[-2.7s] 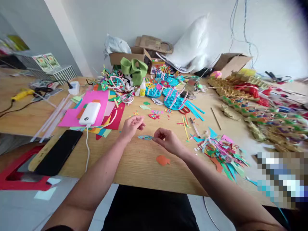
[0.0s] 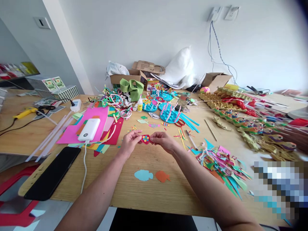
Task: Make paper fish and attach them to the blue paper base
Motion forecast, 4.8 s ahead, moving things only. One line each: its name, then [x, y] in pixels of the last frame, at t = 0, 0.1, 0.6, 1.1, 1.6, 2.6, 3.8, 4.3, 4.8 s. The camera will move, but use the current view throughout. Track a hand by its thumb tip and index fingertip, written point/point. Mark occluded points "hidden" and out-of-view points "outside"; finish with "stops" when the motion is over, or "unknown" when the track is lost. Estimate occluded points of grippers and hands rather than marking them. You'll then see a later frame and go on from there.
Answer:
red paper fish: [146, 139] [147, 141] [152, 162] [151, 166] stops
pale green paper fish: [142, 121] [142, 121] [142, 121] [142, 121] [142, 121] [141, 139] [141, 153] stops
dark green paper fish: [144, 117] [144, 117] [144, 117] [144, 117] [144, 117] [144, 117] [144, 117] [143, 117] [154, 136]
left hand: [143, 136]/[142, 132] [143, 135]/[143, 132] [142, 135]/[141, 132] [142, 136]/[141, 133] [141, 136]/[141, 134] [129, 130]/[128, 126] [134, 131]/[133, 129] stops
right hand: [150, 140]/[150, 140] [151, 141]/[152, 141] [161, 163]/[157, 165] [160, 170]/[153, 168] [153, 129]/[152, 131] [146, 138]/[146, 140] [145, 117]/[144, 115] [144, 119]/[144, 118] [156, 135]/[156, 136]

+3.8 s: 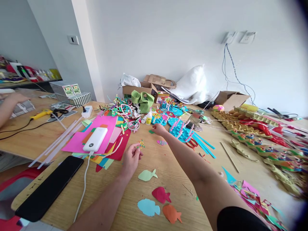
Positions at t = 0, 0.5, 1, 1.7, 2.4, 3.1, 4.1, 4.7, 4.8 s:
dark green paper fish: [152, 132] [152, 131] [164, 156] [168, 177] stops
pink paper fish: [162, 142] [162, 142] [162, 142] [163, 143] [162, 142] [156, 152] [159, 164] stops
yellow paper fish: [175, 143] [175, 143] [175, 143] [175, 143] [175, 143] [175, 143] [177, 143] [182, 156] [184, 168]
left hand: [141, 148]/[141, 145] [142, 147]/[141, 145] [143, 149]/[142, 146] [144, 151]/[144, 148] [144, 151]/[144, 149] [145, 156]/[145, 148] stops
right hand: [153, 131]/[152, 129] [152, 133]/[152, 132] [165, 156]/[165, 156] [166, 145]/[165, 141] [165, 146]/[165, 143] [158, 153]/[159, 152] [175, 143]/[177, 143] [183, 156]/[185, 157] [188, 169]/[189, 172]

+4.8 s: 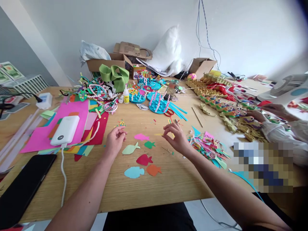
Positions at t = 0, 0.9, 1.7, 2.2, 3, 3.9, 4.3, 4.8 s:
yellow paper fish: [160, 135] [164, 157] stops
left hand: [126, 133]/[125, 128] [125, 134]/[124, 128] [137, 135]/[134, 141] [130, 130]/[129, 137] [123, 126]/[125, 134] [130, 129]/[129, 136] [124, 126]/[129, 134] [124, 127]/[129, 134]
right hand: [164, 134]/[165, 136] [171, 149]/[170, 153] [141, 137]/[139, 139] [134, 132]/[134, 135] [137, 124]/[136, 128] [135, 132]/[133, 135] [136, 128]/[133, 131] [137, 120]/[134, 123]

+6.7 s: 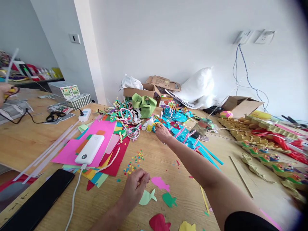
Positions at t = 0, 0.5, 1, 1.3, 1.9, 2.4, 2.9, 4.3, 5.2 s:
white tape roll: hidden hidden hidden hidden hidden hidden hidden [143, 129] [149, 165]
left hand: [149, 174]/[150, 184] [150, 175]/[149, 187] [149, 175]/[149, 183] [149, 174]/[149, 177] [155, 222]/[163, 217] outside [150, 183]/[161, 177] [143, 177]/[151, 173] [152, 178]/[150, 170]
right hand: [157, 133]/[157, 134] [163, 131]/[162, 132] [191, 160]/[186, 156] [200, 216]/[193, 210] [204, 223]/[193, 218] outside [203, 211]/[196, 203] [139, 133]/[139, 135] [155, 147]/[151, 155]

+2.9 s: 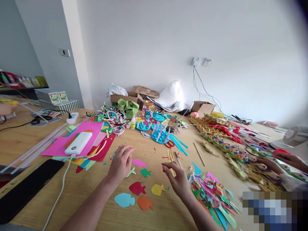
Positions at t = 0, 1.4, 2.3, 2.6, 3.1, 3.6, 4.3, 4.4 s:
white tape roll: hidden [127, 125] [130, 147] [131, 148] [121, 146] [126, 153] [130, 153] [134, 153]
left hand: [129, 154]/[136, 149] [125, 156]/[131, 152] [130, 151]/[130, 150] [131, 152]/[131, 151] [127, 149]/[127, 149] [135, 157]/[134, 161] [134, 160]/[135, 161] [134, 160]/[136, 159]
right hand: [164, 167]/[161, 166] [124, 129]/[124, 131] [136, 136]/[132, 143] [125, 127]/[126, 129] [121, 126]/[122, 127] [134, 158]/[131, 157] [138, 155]/[137, 158] [140, 153]/[139, 156]

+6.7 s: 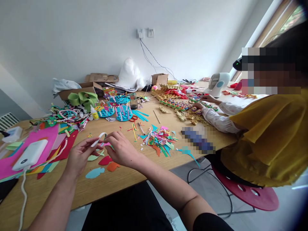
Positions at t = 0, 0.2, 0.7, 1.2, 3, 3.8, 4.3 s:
white tape roll: [99, 141] [95, 139] [95, 137] [98, 128] [87, 108] [93, 117] [107, 124]
red-handled scissors: [133, 118] [133, 118] [133, 118] [133, 118] [134, 121] [115, 120] [119, 128]
left hand: [100, 144]/[99, 138] [93, 143]/[93, 138] [93, 141]/[90, 138] [97, 130]/[95, 128] [85, 108]/[86, 107] [95, 119]/[95, 116] [107, 131]/[106, 125]
right hand: [106, 146]/[102, 145] [109, 146]/[106, 145] [118, 155]/[114, 153] [130, 126]/[128, 124] [137, 121]/[137, 121] [103, 123]/[110, 125] [107, 129]/[110, 127]

